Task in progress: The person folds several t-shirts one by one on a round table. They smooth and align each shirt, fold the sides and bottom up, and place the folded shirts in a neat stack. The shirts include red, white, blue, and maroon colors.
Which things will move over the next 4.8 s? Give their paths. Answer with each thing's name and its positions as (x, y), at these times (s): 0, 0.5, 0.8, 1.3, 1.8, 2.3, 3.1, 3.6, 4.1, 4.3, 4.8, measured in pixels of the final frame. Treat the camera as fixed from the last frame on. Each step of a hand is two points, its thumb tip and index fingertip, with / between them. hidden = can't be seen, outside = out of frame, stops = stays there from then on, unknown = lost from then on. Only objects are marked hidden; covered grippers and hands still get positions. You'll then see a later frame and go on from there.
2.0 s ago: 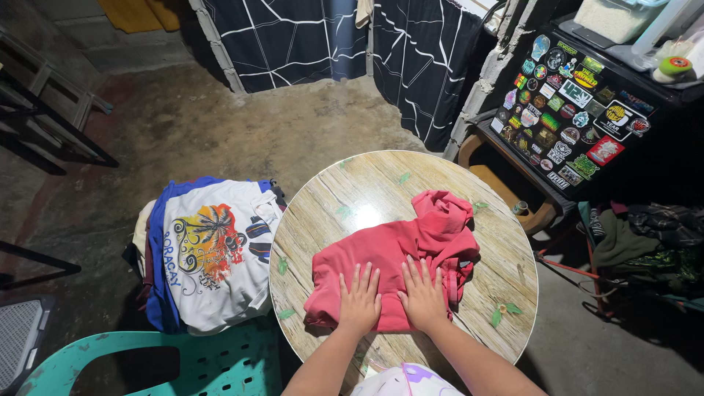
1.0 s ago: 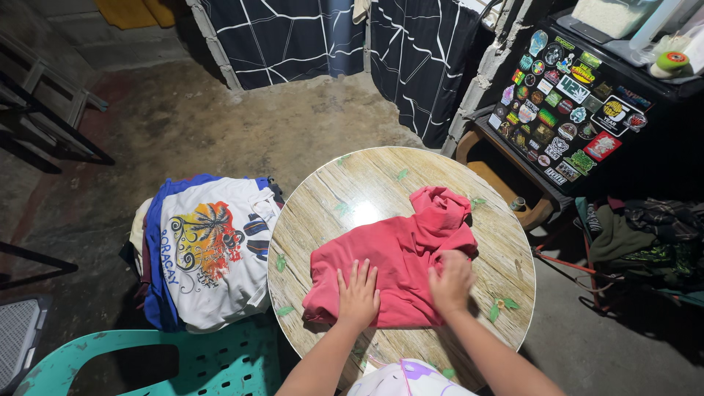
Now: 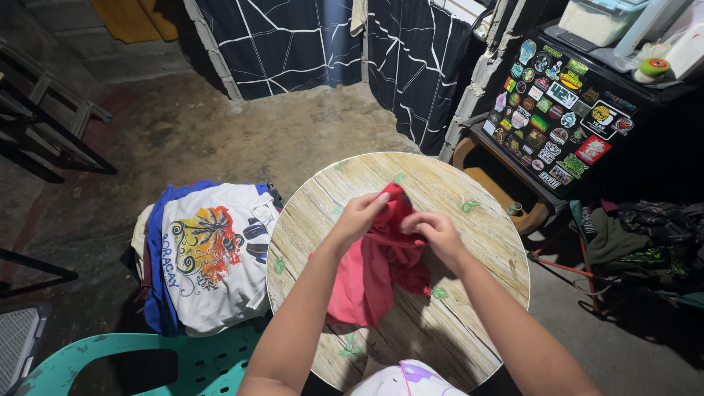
red t-shirt: (377, 259) (420, 218) (417, 230) (421, 219) (410, 232) (415, 232) (372, 228) (389, 221) (386, 224) (397, 214) (388, 243)
left hand: (385, 197)/(394, 202) (340, 202)/(342, 186) (375, 190)/(376, 203) (475, 286)/(477, 247) (387, 191)/(384, 183) (415, 218)/(420, 212) (307, 182)/(317, 174) (314, 210)/(331, 213) (335, 203)/(340, 189) (319, 209)/(330, 198) (409, 210)/(411, 223)
right hand: (415, 226)/(406, 226) (444, 176)/(441, 168) (406, 209)/(399, 204) (399, 171)/(388, 169) (399, 175)/(387, 171) (403, 181)/(391, 177) (451, 146)/(441, 130) (476, 155)/(486, 146) (403, 183)/(393, 174) (428, 160)/(426, 156) (385, 213)/(367, 210)

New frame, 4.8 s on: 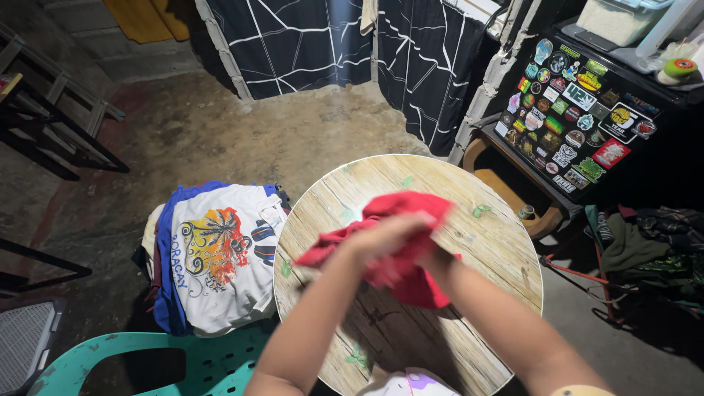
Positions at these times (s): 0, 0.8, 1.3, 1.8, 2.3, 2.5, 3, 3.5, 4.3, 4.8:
red t-shirt: (398, 251) (383, 241) (372, 243) (398, 253) (407, 213) (415, 206) (409, 199) (401, 206) (390, 227) (403, 230)
left hand: (421, 219)/(423, 231) (338, 186)/(344, 188) (303, 201)/(305, 200) (382, 206)/(372, 166) (340, 215)/(344, 203) (341, 197)/(355, 195) (321, 207)/(326, 182) (286, 206)/(296, 197) (274, 225)/(273, 224) (405, 224)/(403, 187)
right hand: (396, 220)/(377, 217) (390, 222)/(374, 226) (495, 170)/(486, 163) (395, 218)/(385, 210) (449, 139)/(440, 142) (466, 154)/(468, 133) (523, 122)/(512, 121) (541, 157)/(539, 149) (521, 210)/(505, 202) (405, 217)/(395, 209)

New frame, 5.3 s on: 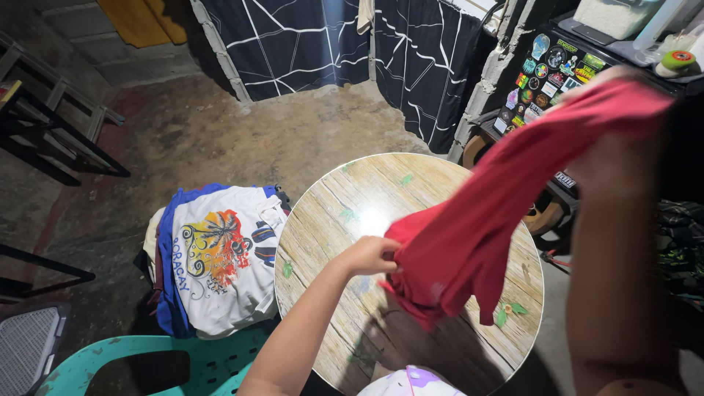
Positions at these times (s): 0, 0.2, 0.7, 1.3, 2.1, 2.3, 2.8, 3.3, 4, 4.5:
red t-shirt: (484, 215) (494, 187) (438, 214) (419, 109) (390, 231) (392, 245) (393, 231) stops
left hand: (402, 273)/(402, 257) (371, 231)/(380, 227) (292, 222)/(284, 214) (258, 118)/(235, 90) (275, 296)/(285, 288) (275, 325)/(278, 314) (280, 241)/(250, 225) (270, 278)/(260, 278) (257, 266)/(253, 265) (253, 261)/(251, 256)
right hand: (550, 108)/(541, 104) (643, 66)/(634, 63) (583, 141)/(589, 140) (639, 75)/(621, 60) (530, 280)/(518, 276) (541, 303)/(532, 304) (517, 236)/(516, 242) (513, 261)/(525, 261) (509, 272)/(516, 269) (499, 277)/(503, 275)

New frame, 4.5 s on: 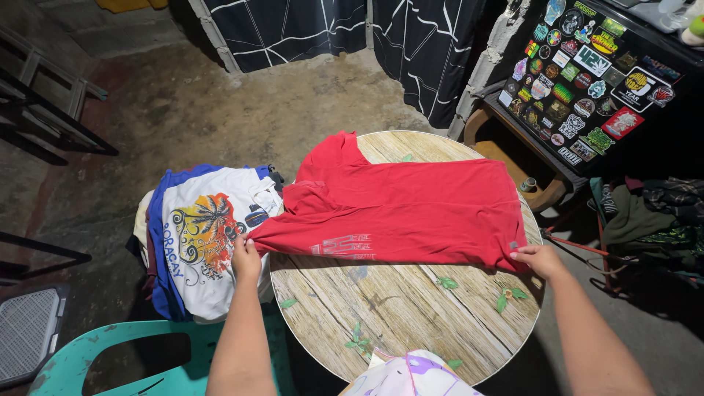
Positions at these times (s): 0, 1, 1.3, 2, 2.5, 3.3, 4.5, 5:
red t-shirt: (398, 209) (396, 169) (414, 180) (400, 211) (397, 108) (399, 213) (409, 229) (406, 226)
left hand: (250, 240)/(248, 235) (190, 169)/(189, 166) (189, 152)/(179, 145) (229, 160)/(226, 151) (176, 121)/(176, 117) (266, 264)/(261, 266) (302, 256)/(311, 254) (284, 246)/(299, 251)
right hand: (504, 252)/(509, 250) (605, 155)/(608, 154) (654, 123)/(663, 105) (539, 148)/(538, 138) (627, 85)/(634, 75) (534, 248)/(537, 245) (350, 225)/(357, 220) (348, 268)/(336, 266)

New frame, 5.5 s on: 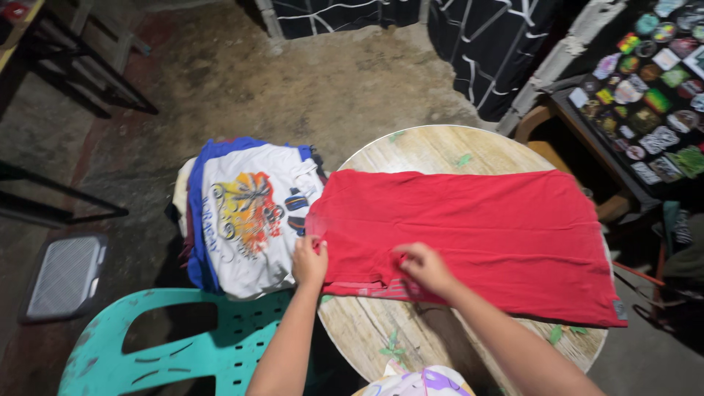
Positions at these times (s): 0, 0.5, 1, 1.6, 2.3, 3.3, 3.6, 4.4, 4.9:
red t-shirt: (462, 236) (440, 242) (446, 240) (451, 241) (453, 263) (452, 270) (451, 269) (455, 268) (461, 269)
left hand: (324, 244)/(316, 239) (331, 189)/(316, 180) (348, 177)/(337, 187) (323, 168)/(327, 165) (323, 268)/(323, 259) (303, 218)/(297, 226) (300, 219)/(295, 228) (320, 223)/(308, 223) (359, 251)/(352, 245)
right hand: (405, 265)/(396, 255) (570, 209)/(588, 204) (567, 190)/(585, 187) (604, 194)/(599, 189) (598, 260)/(602, 258) (601, 242)/(607, 247) (609, 238)/(613, 242) (597, 253)/(620, 231) (441, 256)/(434, 235)

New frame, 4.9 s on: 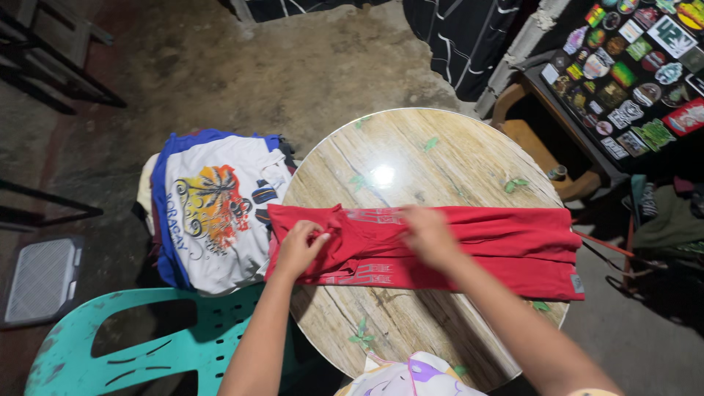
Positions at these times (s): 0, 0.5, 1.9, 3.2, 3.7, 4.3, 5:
left hand: (326, 235)/(319, 230) (305, 254)/(316, 249) (301, 244)/(296, 239) (304, 234)/(289, 216) (417, 258)/(432, 240) (418, 258)/(412, 247) (467, 260)/(465, 248)
right hand: (405, 237)/(397, 216) (356, 247)/(341, 240) (361, 240)/(359, 215) (559, 251)/(575, 246) (583, 238)/(586, 240) (579, 255)/(585, 252) (565, 248)/(560, 243)

